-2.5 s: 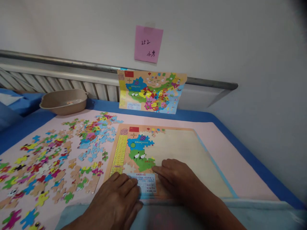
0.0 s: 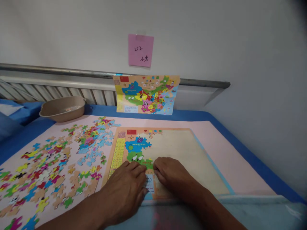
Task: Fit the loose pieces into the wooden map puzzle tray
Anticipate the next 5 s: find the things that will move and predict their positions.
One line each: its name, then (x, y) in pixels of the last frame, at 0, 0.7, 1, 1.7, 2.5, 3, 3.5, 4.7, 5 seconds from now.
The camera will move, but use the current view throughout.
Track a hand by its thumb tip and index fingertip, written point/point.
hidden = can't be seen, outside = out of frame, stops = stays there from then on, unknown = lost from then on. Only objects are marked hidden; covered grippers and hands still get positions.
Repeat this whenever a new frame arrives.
left hand: (145, 188)/(147, 183) (148, 189)/(145, 185) (149, 188)/(145, 186) (148, 188)/(145, 186) (149, 188)/(144, 187) (149, 188)/(144, 185) (148, 188)/(145, 186) (151, 194)/(146, 182) (151, 193)/(145, 182)
right hand: (156, 169)/(157, 172) (158, 168)/(157, 171) (158, 168)/(157, 171) (158, 168)/(157, 172) (156, 177)/(156, 171) (155, 174)/(156, 172) (156, 173)/(156, 173) (155, 169)/(155, 174) (154, 171)/(156, 175)

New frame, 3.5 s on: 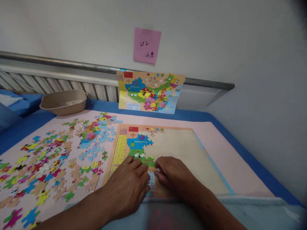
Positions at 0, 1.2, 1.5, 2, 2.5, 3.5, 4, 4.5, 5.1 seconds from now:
green and tan puzzle piece: (153, 169) (152, 167) (152, 168) (152, 167) (152, 165) (152, 165) (152, 164) (154, 170) (159, 165)
left hand: (150, 185)/(146, 183) (153, 191)/(148, 179) (153, 190)/(147, 180) (154, 192)/(145, 181) (153, 191)/(145, 180) (153, 190)/(145, 180) (153, 189)/(145, 179) (154, 189)/(148, 176) (154, 187)/(146, 181)
right hand: (157, 171)/(158, 171) (156, 167)/(157, 172) (156, 169)/(157, 173) (157, 168)/(158, 174) (157, 168)/(158, 173) (159, 170)/(157, 175) (159, 169)/(155, 173) (159, 171)/(155, 172) (166, 167)/(163, 165)

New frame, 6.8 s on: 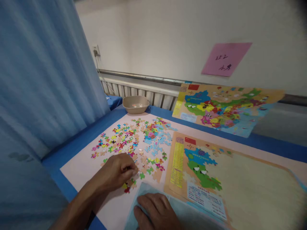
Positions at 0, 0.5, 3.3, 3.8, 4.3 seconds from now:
left hand: (132, 168)/(134, 173) (131, 176)/(131, 176) (154, 160)/(153, 159) (151, 157)/(150, 158) (130, 139)/(130, 142)
right hand: (142, 210)/(136, 210) (132, 217)/(133, 224) unknown

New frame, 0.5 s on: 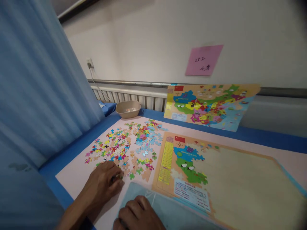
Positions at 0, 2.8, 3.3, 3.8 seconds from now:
left hand: (120, 177)/(121, 177) (142, 160)/(142, 159) (139, 157)/(139, 158) (119, 142)/(120, 144)

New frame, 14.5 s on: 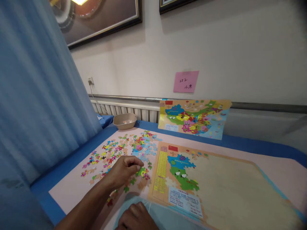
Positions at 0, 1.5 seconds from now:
left hand: (141, 167)/(143, 168) (177, 218)/(181, 224)
right hand: (111, 222)/(123, 225) (209, 178)/(206, 181)

